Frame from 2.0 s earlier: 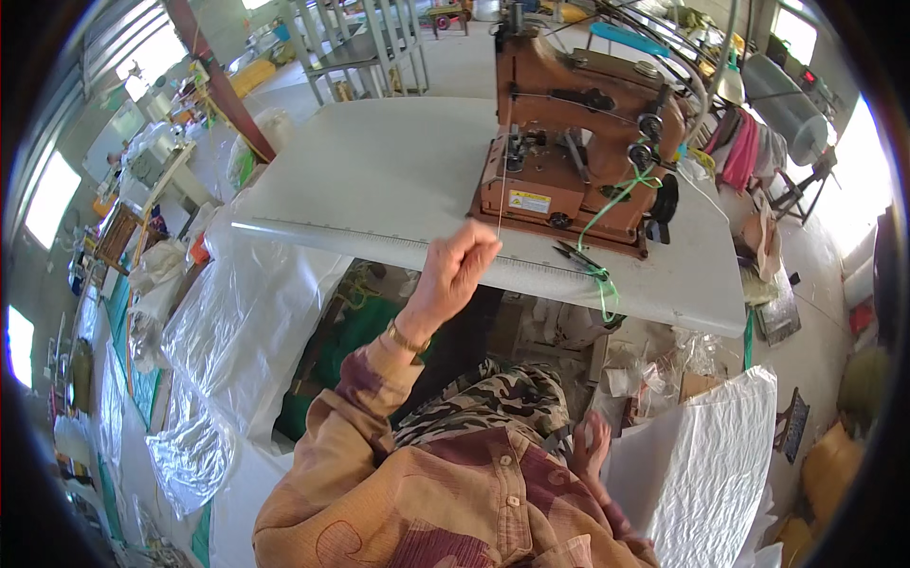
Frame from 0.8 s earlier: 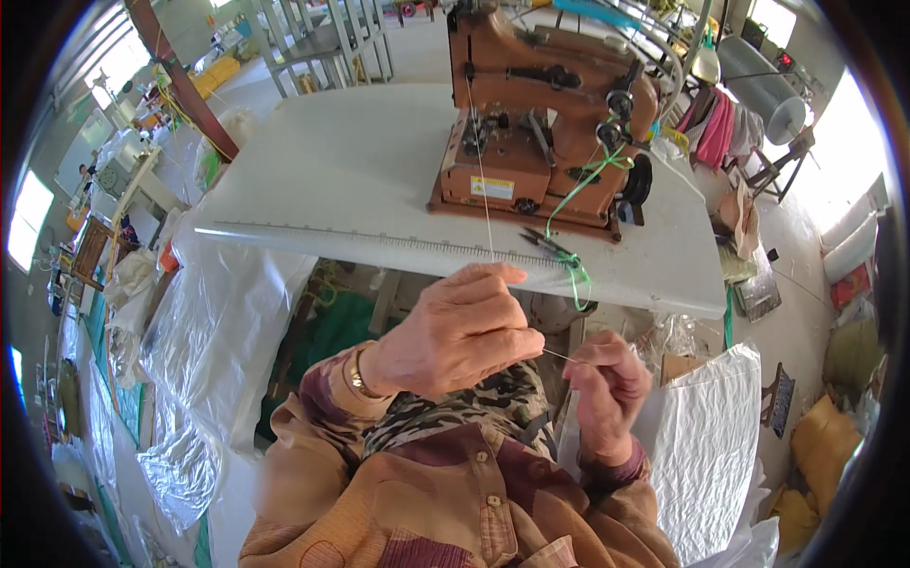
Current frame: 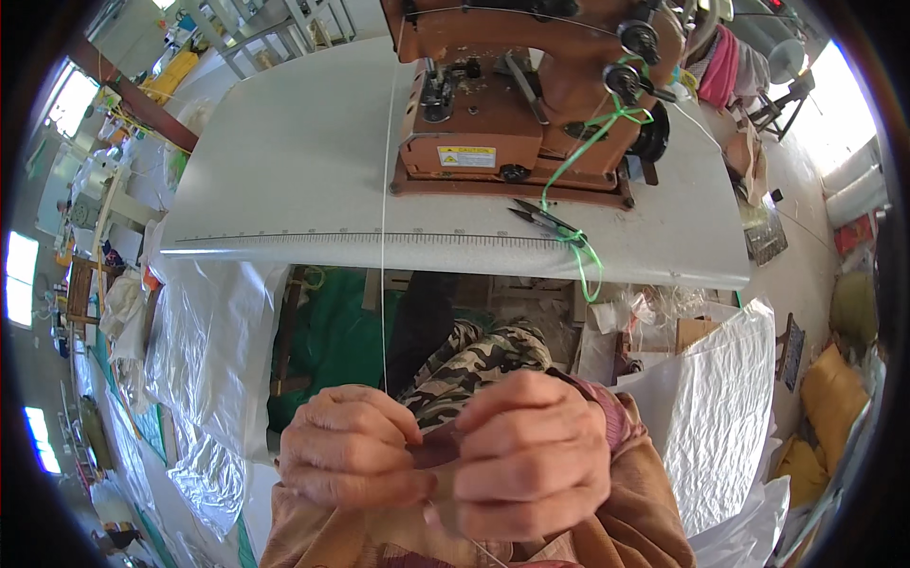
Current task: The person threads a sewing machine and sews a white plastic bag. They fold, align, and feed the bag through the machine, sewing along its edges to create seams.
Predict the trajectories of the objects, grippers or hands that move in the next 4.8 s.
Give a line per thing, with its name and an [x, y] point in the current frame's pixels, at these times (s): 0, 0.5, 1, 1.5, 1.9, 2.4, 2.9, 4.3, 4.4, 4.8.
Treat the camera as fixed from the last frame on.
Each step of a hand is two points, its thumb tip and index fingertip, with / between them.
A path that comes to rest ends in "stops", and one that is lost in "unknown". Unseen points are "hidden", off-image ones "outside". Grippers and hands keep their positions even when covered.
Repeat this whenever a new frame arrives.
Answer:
white sewing thread: [384, 263] [424, 293] [421, 313] [414, 295] [402, 258] [420, 225] [423, 214] [387, 189] [393, 181] [395, 156]
black sewing machine handwheel: [651, 131] [651, 131] [651, 131] [651, 131] [656, 136] [632, 126] stops
left hand: [416, 503]/[426, 480] [463, 379]/[462, 380] [480, 402]/[478, 391] [480, 379]/[482, 373] [453, 365]/[453, 362] [356, 347]/[352, 340] [357, 331]/[353, 326] [284, 206]/[286, 196] [288, 192]/[288, 181] [327, 127]/[324, 120]
right hand: [455, 506]/[451, 496] [530, 375]/[521, 372] [521, 399]/[505, 395] [514, 357]/[516, 358] [673, 121]/[688, 124] [648, 105]/[654, 122] [649, 97]/[655, 113] [650, 92]/[651, 112] [651, 107]/[649, 128] [652, 115]/[652, 134]

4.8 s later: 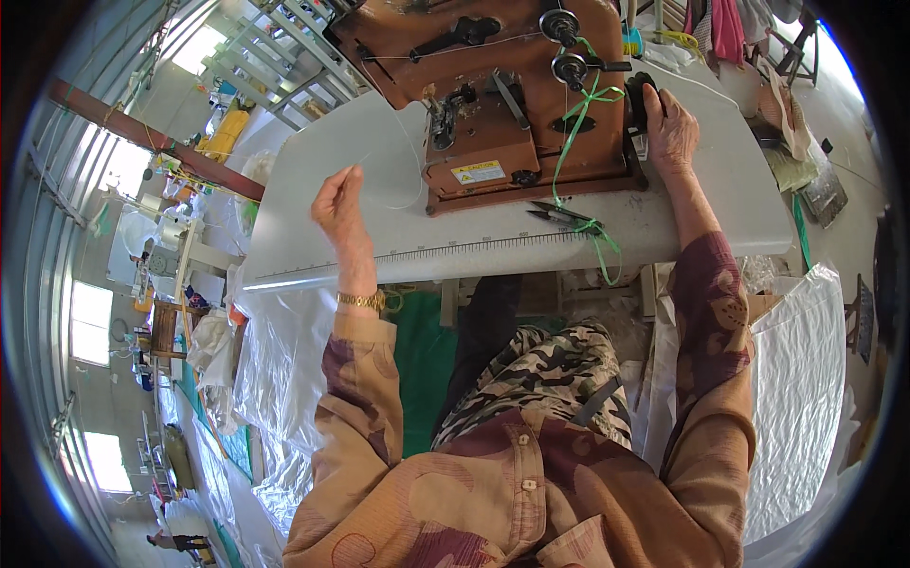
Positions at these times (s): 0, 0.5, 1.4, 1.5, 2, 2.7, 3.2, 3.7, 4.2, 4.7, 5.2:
white sewing thread: [419, 185] [414, 185] [430, 174] stops
left hand: [357, 172]/[354, 167] [404, 133]/[402, 132] [422, 140]/[420, 134] [423, 140]/[420, 133] [423, 136]/[421, 132] [423, 136]/[421, 135] [425, 136]/[423, 134] [428, 132]/[426, 131] [434, 126]/[432, 124] [438, 126]/[438, 124] [439, 127]/[440, 124]
right hand: [645, 87]/[656, 106] [651, 88]/[664, 110] [652, 87]/[669, 113] [653, 89]/[669, 113] [652, 87]/[668, 113] [652, 88]/[668, 112] [649, 88]/[665, 113] [652, 89]/[669, 112] [663, 92]/[674, 117] [458, 123]/[456, 108] [452, 121]/[446, 108]

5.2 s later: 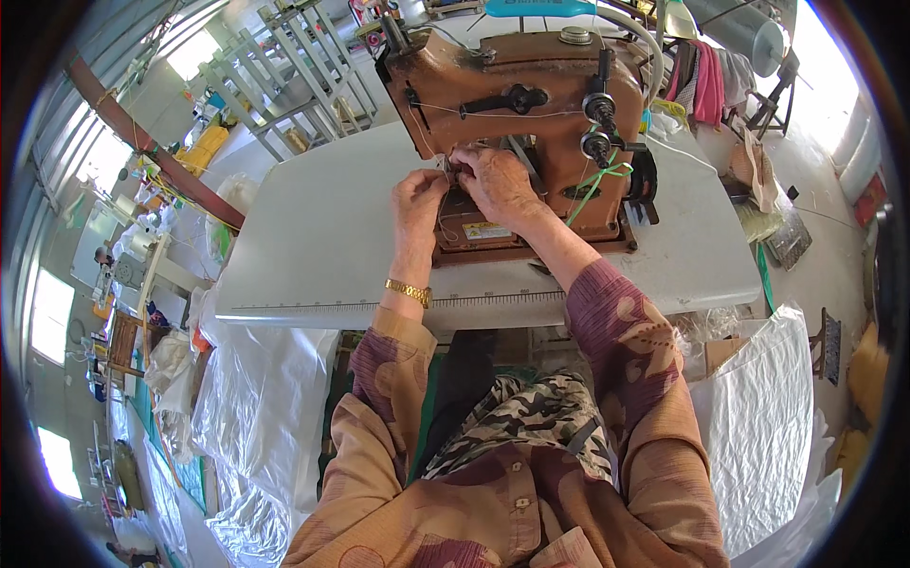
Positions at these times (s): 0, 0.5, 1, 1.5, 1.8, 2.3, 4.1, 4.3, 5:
white sewing thread: [444, 222] [451, 164] [500, 223] [509, 255] stops
white woven plastic bag: [291, 415] [291, 415] [291, 415] [291, 415] [291, 415] [275, 407] [282, 454] [326, 447] [428, 394]
left hand: [447, 180]/[448, 177] [397, 173]/[418, 176] [351, 272]/[371, 270] [341, 376]/[356, 373] [352, 404]/[361, 403] [317, 386]/[308, 384] [375, 473]/[371, 472] [411, 505]/[406, 501] [512, 421]/[510, 419]
right hand: [463, 176]/[459, 163] [479, 181]/[477, 176] [537, 286]/[541, 286] [538, 422]/[544, 413] [412, 362]/[401, 342] [398, 295]/[400, 281] [411, 362]/[388, 377] [448, 340]/[448, 330] [517, 399]/[529, 391]

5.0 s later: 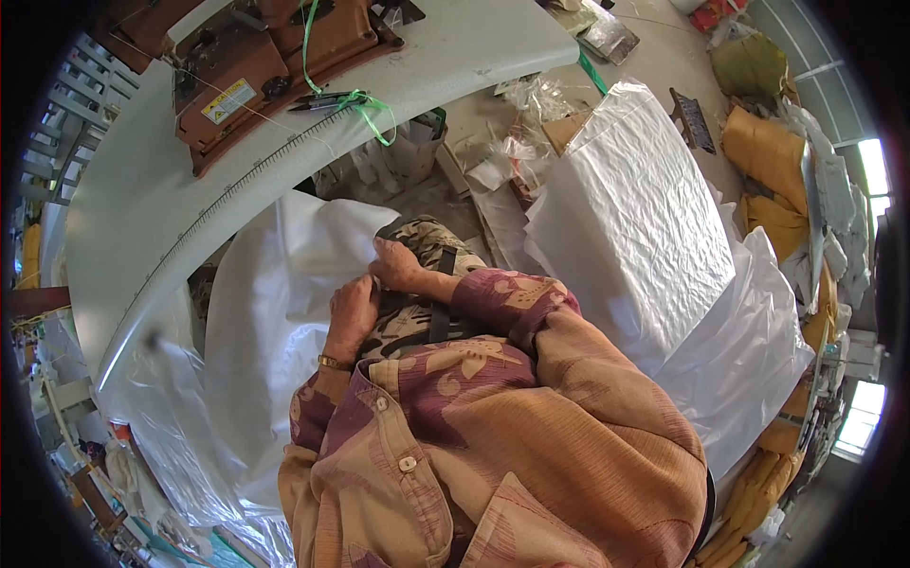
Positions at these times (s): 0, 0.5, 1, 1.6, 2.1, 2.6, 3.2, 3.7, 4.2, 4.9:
white woven plastic bag: [277, 312] [277, 326] [273, 340] [272, 340] [276, 343] [276, 349] [291, 328] [165, 382] [145, 403] [218, 295]
left hand: [375, 290]/[372, 288] [365, 286]/[366, 294] [356, 279]/[357, 287] [363, 277]/[356, 276] [364, 280]/[364, 283] [356, 276]/[356, 282] [246, 332]/[245, 330] unknown
right hand: [372, 267]/[379, 253] [358, 258]/[375, 255] [362, 254]/[361, 250] [362, 258]/[363, 251] [364, 257]/[363, 254] [366, 266]/[360, 254] [364, 206]/[357, 209] [464, 197]/[472, 197] [282, 195]/[303, 178] [415, 245]/[432, 246]

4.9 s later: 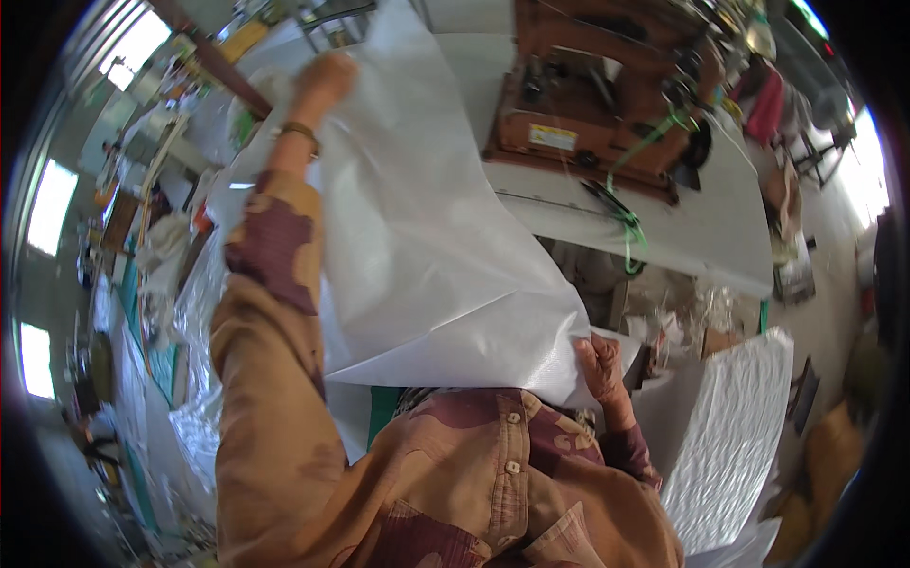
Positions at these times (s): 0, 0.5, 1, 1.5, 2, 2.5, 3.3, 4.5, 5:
white woven plastic bag: [427, 248] [397, 267] [363, 271] [365, 264] [366, 260] [358, 268] [412, 216] stops
clear plastic liner bag: [206, 298] [206, 298] [206, 298] [206, 298] [212, 263] [189, 240] [196, 370] [352, 324] [365, 317]
left hand: [353, 66]/[344, 70] [376, 142]/[371, 146] [250, 266]/[249, 266] [256, 284]/[250, 281] [240, 278]/[241, 276] [206, 276]/[206, 273] [283, 412]/[281, 386] [237, 231]/[238, 229] [293, 214]/[281, 194]
right hand: [577, 342]/[584, 351] [421, 191]/[419, 183] [336, 144]/[342, 140] [344, 149]/[347, 142] [344, 148]/[349, 142] [339, 147]/[342, 143] [293, 294]/[263, 277] [530, 277]/[530, 255] [547, 232]/[550, 245]

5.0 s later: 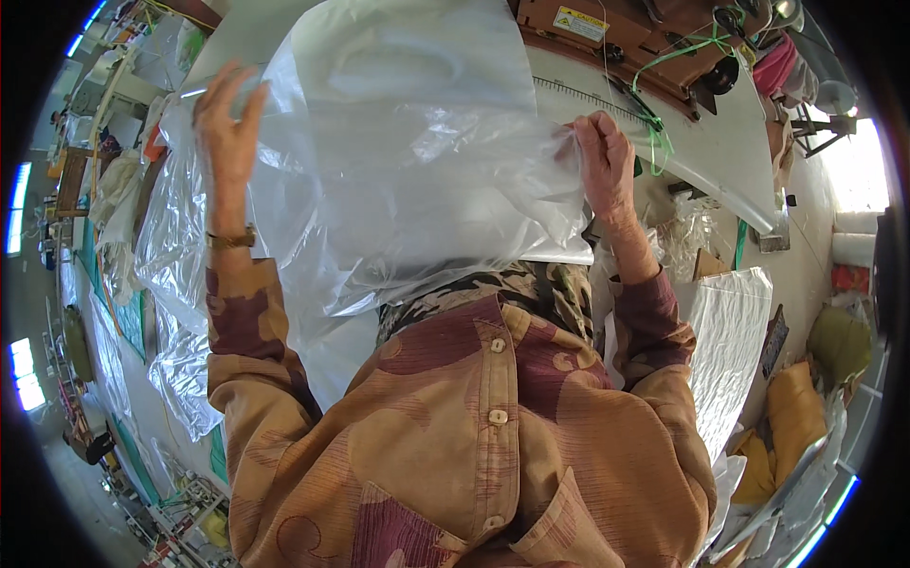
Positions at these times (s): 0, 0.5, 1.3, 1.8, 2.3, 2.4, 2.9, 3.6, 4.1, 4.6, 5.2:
white woven plastic bag: [419, 114] [419, 114] [419, 114] [419, 114] [419, 114] [419, 114] [419, 114] [419, 114] [437, 135] [448, 163] [439, 191]
clear plastic liner bag: [355, 206] [342, 202] [305, 212] [299, 216] [298, 214] [296, 209] [368, 170] [321, 143] [314, 140] [389, 178] [393, 227]
left hand: [266, 90]/[253, 69] [533, 201]/[532, 131] [505, 134]/[476, 156] [506, 136]/[469, 153] [483, 88]/[475, 116] [467, 59]/[458, 81] outside outside outside [583, 33]/[571, 19] [604, 78]/[558, 80]
right hand: [578, 121]/[576, 136] [564, 67]/[549, 101] [561, 85]/[554, 123] [521, 139]/[525, 148] [548, 142]/[544, 132] [558, 159]/[552, 142] [509, 137]/[506, 127] [510, 105]/[521, 80] [526, 119]/[531, 101] [581, 69]/[580, 68] [597, 83]/[601, 92]

